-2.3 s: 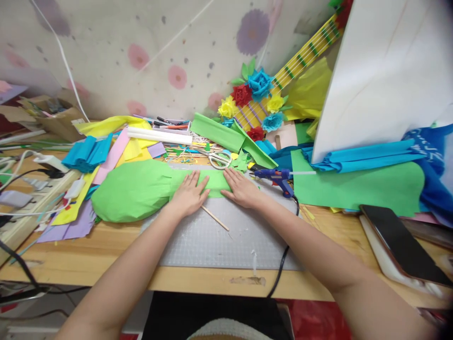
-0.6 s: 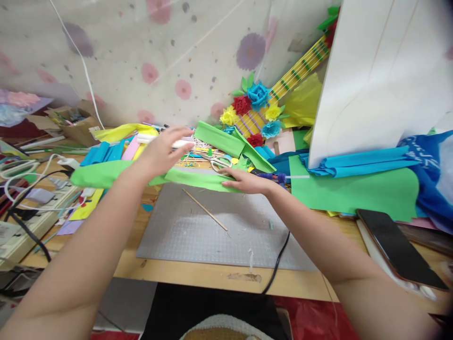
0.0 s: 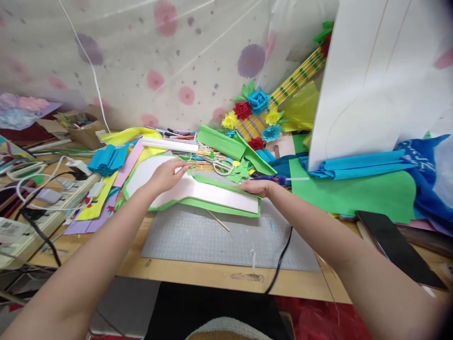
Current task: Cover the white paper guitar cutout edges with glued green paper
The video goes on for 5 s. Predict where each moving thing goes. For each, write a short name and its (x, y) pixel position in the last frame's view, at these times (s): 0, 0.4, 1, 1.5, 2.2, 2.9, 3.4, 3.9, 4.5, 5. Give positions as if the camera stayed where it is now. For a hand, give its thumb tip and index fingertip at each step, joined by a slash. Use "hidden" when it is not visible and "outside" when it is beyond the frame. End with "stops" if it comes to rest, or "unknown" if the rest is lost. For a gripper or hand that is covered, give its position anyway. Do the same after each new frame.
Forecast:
blue hot glue gun: (276, 180) (276, 180) (276, 180) (276, 180) (275, 183) (232, 171) (222, 169) (218, 168) (220, 170) (223, 170)
left hand: (188, 166)/(190, 168) (190, 180)/(199, 172) (198, 183)/(209, 178) (205, 182)/(207, 182) (205, 182)/(207, 181) (204, 185)/(209, 173) (205, 185)/(213, 163) stops
right hand: (230, 188)/(227, 195) (215, 184)/(217, 189) (219, 188)/(216, 186) (235, 183)/(232, 182) (272, 191)/(278, 189) (229, 176)/(232, 181) (217, 174)/(221, 176) (214, 174)/(218, 174) (216, 175)/(220, 174) (220, 176)/(225, 178)

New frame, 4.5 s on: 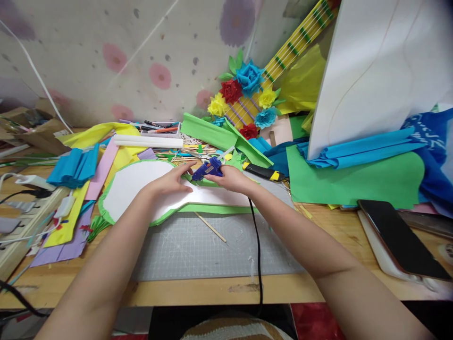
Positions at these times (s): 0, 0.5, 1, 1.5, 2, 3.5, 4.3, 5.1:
blue hot glue gun: (209, 169) (212, 169) (216, 169) (227, 169) (284, 166) (279, 187) stops
left hand: (192, 190)/(198, 161) (192, 189)/(199, 161) (192, 190)/(199, 164) (192, 189)/(198, 166) (193, 192)/(202, 172) (191, 192)/(199, 175) (192, 192)/(195, 178) (192, 193)/(193, 180)
right hand: (204, 177)/(209, 174) (208, 178)/(215, 178) (213, 178)/(220, 178) (223, 177)/(231, 183) (274, 172)/(275, 176) (214, 189)/(215, 174) (199, 185)/(198, 186) (197, 185)/(196, 184)

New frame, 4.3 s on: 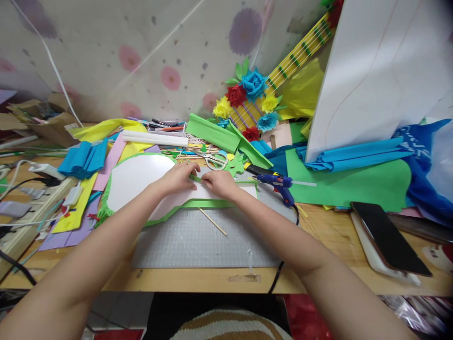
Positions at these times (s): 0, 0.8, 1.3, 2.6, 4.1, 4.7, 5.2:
left hand: (196, 187)/(200, 174) (196, 188)/(198, 176) (195, 187)/(199, 174) (195, 186)/(201, 176) (204, 188)/(210, 173) (221, 186)/(222, 174) (216, 179)/(218, 173)
right hand: (202, 181)/(201, 183) (201, 181)/(199, 180) (202, 181)/(200, 183) (215, 181)/(210, 181) (237, 173)/(231, 172) (257, 190)/(262, 200) (271, 188)/(278, 189)

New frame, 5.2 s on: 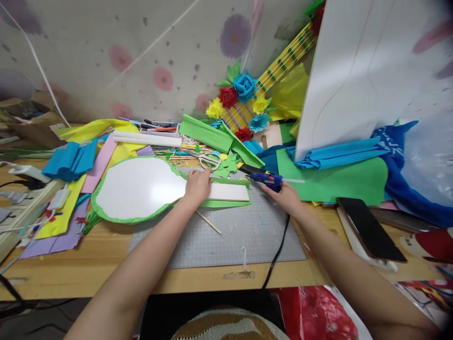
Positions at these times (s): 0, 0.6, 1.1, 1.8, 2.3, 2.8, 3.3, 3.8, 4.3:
white guitar cutout covered with green paper: (164, 188) (160, 189) (158, 184) (146, 173) (147, 178) (160, 178) (161, 188) (163, 192) (162, 191)
blue hot glue gun: (267, 178) (238, 166) (243, 151) (251, 155) (249, 156) (249, 164) (240, 168) (245, 170) (253, 169)
left hand: (210, 178)/(212, 172) (206, 177)/(209, 170) (201, 168)/(200, 155) (190, 167)/(187, 150) (199, 159)/(193, 158) (203, 166)/(201, 170) (198, 173)/(198, 171) (189, 181)/(187, 172) (193, 197)/(198, 172)
right hand: (263, 186)/(270, 187) (234, 174)/(242, 182) (237, 158)/(237, 166) (241, 163)/(244, 171) (237, 162)/(240, 169) (233, 170)/(242, 178) (228, 176)/(238, 181) (236, 177)/(241, 185) (240, 172)/(242, 178)

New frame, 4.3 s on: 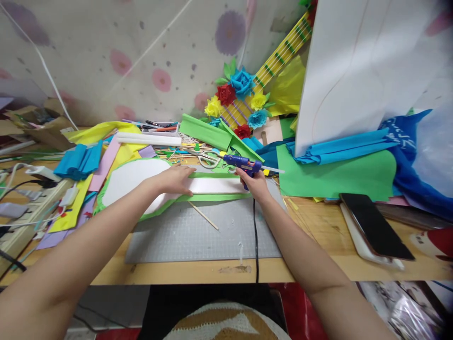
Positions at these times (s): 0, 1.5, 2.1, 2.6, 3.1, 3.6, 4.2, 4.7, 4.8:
white guitar cutout covered with green paper: (161, 189) (145, 186) stops
blue hot glue gun: (244, 165) (218, 158) (208, 153) (204, 150) (213, 147) (223, 145) (225, 143) (229, 142) (230, 142)
left hand: (191, 194)/(196, 170) (178, 171)/(179, 153) stops
right hand: (236, 169)/(238, 175) (213, 164)/(221, 175) (203, 159)/(213, 165) (198, 158)/(211, 163) (208, 154)/(219, 159) (217, 151)/(228, 158) (219, 150)/(227, 154) (223, 149)/(229, 152) (225, 148)/(231, 151)

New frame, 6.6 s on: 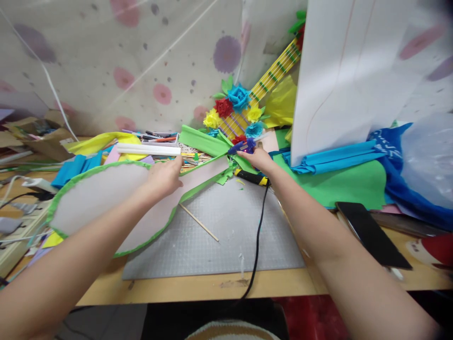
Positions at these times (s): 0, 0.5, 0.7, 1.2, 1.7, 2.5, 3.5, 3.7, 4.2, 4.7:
white guitar cutout covered with green paper: (144, 195) (150, 199) (150, 200) (151, 201) (147, 202) (149, 204) (150, 206) stops
blue hot glue gun: (243, 147) (264, 161) (256, 179) (256, 183) stops
left hand: (180, 182)/(181, 166) (171, 184)/(172, 168) (170, 186)/(170, 171) (180, 191)/(182, 180) (185, 192)/(184, 185) (190, 194)/(187, 191) (191, 194)/(189, 196) (193, 195)/(195, 190) (195, 196)/(197, 195) (196, 198)/(198, 192)
right hand: (237, 152)/(244, 156) (257, 166)/(260, 174) (253, 183)/(256, 187) (248, 200)/(255, 199) (207, 181)/(206, 181) (213, 187)/(210, 187) (214, 196)/(209, 190) (214, 197)/(208, 191) (213, 195)/(211, 188) (213, 208)/(213, 188)

